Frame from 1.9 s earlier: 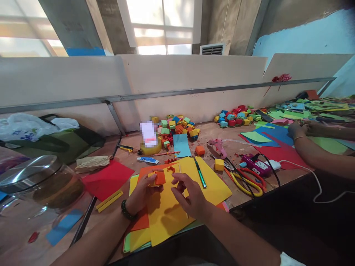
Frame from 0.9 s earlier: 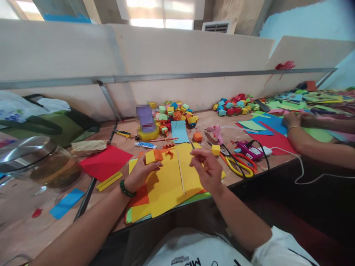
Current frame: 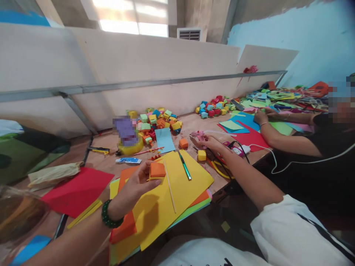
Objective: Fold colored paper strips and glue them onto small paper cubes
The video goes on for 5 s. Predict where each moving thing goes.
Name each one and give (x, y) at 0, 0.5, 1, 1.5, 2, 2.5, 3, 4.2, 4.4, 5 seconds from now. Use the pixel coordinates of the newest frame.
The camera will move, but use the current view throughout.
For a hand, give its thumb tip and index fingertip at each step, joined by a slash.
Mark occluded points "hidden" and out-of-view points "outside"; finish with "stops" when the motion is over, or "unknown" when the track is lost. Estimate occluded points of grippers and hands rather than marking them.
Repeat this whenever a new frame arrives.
orange and yellow paper cube: (157, 171) (160, 175) (151, 178) (141, 180) stops
pink hot glue gun: (200, 138) (204, 128) (175, 136) (171, 140) (175, 140) (177, 142) (177, 141) (182, 145) (182, 146) (185, 147)
long translucent glue stick: hidden hidden (214, 150) (212, 160) (213, 168) (211, 175) (208, 174) (222, 184) (216, 185) (219, 184)
left hand: (162, 181)/(159, 170) (158, 176)/(157, 157) (177, 147)/(178, 149) (177, 151)/(178, 154) (179, 153)/(179, 157) (180, 155)/(178, 162) (181, 155)/(179, 154) (181, 162)/(175, 153) (179, 161)/(174, 151) (182, 165)/(176, 151)
right hand: (197, 143)/(199, 143) (201, 135)/(202, 136) (175, 150)/(177, 147) (185, 182)/(178, 171) (193, 153)/(192, 153) (192, 155)/(195, 159) (194, 155)/(196, 160) (196, 160)/(195, 168) (194, 162)/(194, 163) (197, 161)/(197, 169)

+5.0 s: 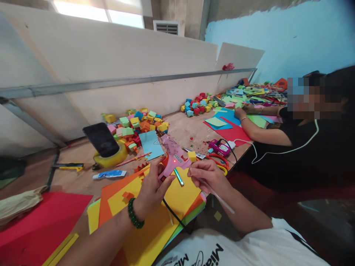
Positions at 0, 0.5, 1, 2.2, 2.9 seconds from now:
orange and yellow paper cube: (128, 197) (128, 197) (128, 197) (147, 183) (148, 188)
pink hot glue gun: (175, 156) (171, 151) (197, 154) hidden (182, 187)
long translucent glue stick: (214, 192) (210, 184) (239, 183) hidden (241, 202)
left hand: (173, 174)/(165, 159) (168, 169)/(158, 149) (178, 194)/(171, 163) (152, 192)/(152, 176) (151, 193)/(153, 179)
right hand: (188, 170)/(189, 177) (182, 166)/(174, 166) (188, 162)/(183, 159) unknown

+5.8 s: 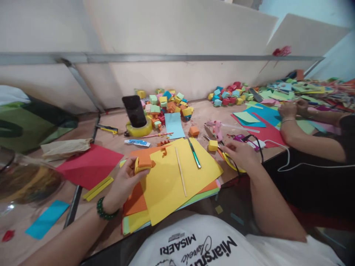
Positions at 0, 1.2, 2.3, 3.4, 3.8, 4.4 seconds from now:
orange and yellow paper cube: (143, 164) (143, 157) (148, 173) (149, 175) (149, 171) (149, 172)
left hand: (149, 167)/(144, 160) (137, 162)/(131, 156) (147, 175)/(147, 164) stops
right hand: (218, 149)/(219, 152) (154, 167)/(145, 164) (154, 163)/(148, 169) (156, 167)/(154, 173) (157, 167)/(154, 167) (151, 169)/(155, 171)

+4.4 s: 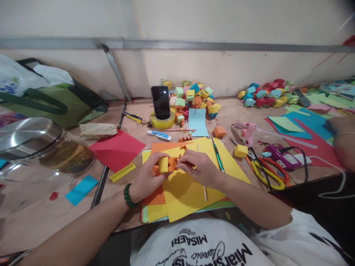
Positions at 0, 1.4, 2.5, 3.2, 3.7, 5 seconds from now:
orange and yellow paper cube: (166, 165) (171, 156) (175, 80) stops
thin wooden skewer: (203, 177) (203, 177) (203, 177) (203, 177) (206, 160) (220, 165)
left hand: (169, 169)/(169, 159) (165, 164)/(161, 145) (165, 163)/(169, 157) (183, 193)/(186, 174) (193, 211)/(198, 191) (187, 139)/(185, 141)
right hand: (176, 165)/(178, 167) (178, 161)/(176, 148) unknown

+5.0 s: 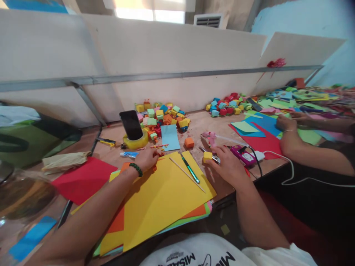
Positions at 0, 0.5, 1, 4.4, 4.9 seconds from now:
pink hot glue gun: (210, 139) (211, 138) (224, 129) (213, 140) (213, 140)
long translucent glue stick: (230, 140) (233, 140) (281, 143) (233, 138) (233, 138)
orange zigzag paper strip: (159, 153) (170, 155) (167, 153) (156, 139) (146, 133)
left hand: (159, 155)/(158, 158) (171, 156)/(170, 157) (169, 153)/(167, 156) (157, 143)/(155, 140) (146, 141)/(145, 138)
right hand: (209, 157)/(209, 148) (206, 143)/(209, 145) (214, 134)/(216, 133) (206, 153)/(201, 147) (185, 147)/(179, 141)

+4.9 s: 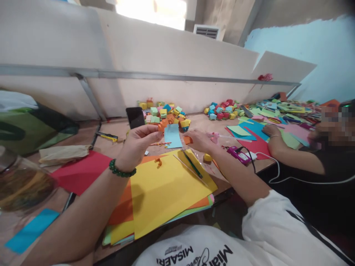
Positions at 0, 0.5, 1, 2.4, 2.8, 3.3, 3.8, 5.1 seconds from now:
orange zigzag paper strip: (164, 126) (168, 129) (165, 126) (166, 130) (162, 126) (169, 140) (145, 150) (157, 163)
orange paper cube: (187, 139) (164, 177) (150, 182) (169, 175) (167, 177) (164, 175) (158, 182) (179, 179)
left hand: (165, 133)/(162, 131) (166, 136)/(163, 134) (164, 136)/(161, 132) (164, 139)/(161, 135) (162, 137)/(160, 131) (165, 149)/(161, 141) (139, 157)/(137, 150) (152, 168)/(147, 166)
right hand: (188, 145)/(183, 139) (183, 177)/(178, 172) (157, 192)/(148, 176) (168, 187)/(174, 183) (166, 183)/(169, 184) (192, 165)/(190, 166) (157, 193)/(152, 173) (180, 167)/(178, 166)

